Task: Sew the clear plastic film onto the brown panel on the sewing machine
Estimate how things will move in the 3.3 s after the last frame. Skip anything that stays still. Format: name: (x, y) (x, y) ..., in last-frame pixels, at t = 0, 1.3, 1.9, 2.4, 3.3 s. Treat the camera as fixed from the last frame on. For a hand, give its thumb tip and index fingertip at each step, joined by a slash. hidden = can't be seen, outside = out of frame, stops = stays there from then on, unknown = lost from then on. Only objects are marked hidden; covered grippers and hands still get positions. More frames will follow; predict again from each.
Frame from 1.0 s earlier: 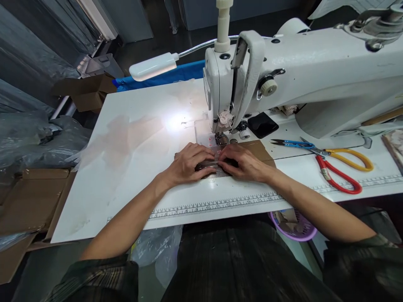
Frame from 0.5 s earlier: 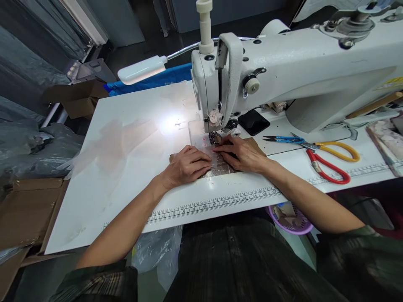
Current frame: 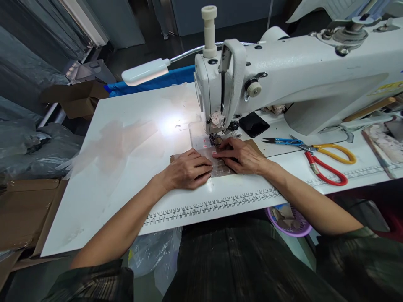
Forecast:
clear plastic film: (205, 148) (201, 142) (201, 141) (201, 137) (200, 133)
left hand: (210, 174)/(212, 172) (208, 170)/(211, 161) (206, 166)/(212, 153) (205, 163)/(211, 149) (205, 158)/(208, 144)
right hand: (224, 158)/(213, 157) (221, 157)/(211, 151) (221, 158)/(212, 152) (221, 156)/(212, 149) (223, 146)/(222, 145)

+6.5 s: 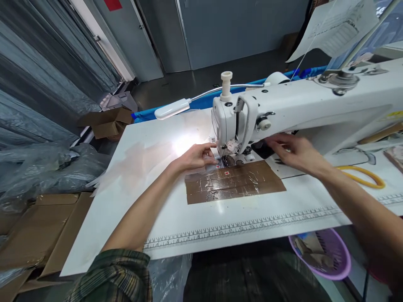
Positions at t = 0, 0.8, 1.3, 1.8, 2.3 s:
scissors with red and yellow handles: (353, 176) (343, 186) (340, 185) (337, 185) (246, 175)
blue thread snips: (296, 159) (296, 159) (296, 159) (282, 166) (285, 167)
right hand: (270, 144)/(266, 145) (347, 194)/(339, 176) unknown

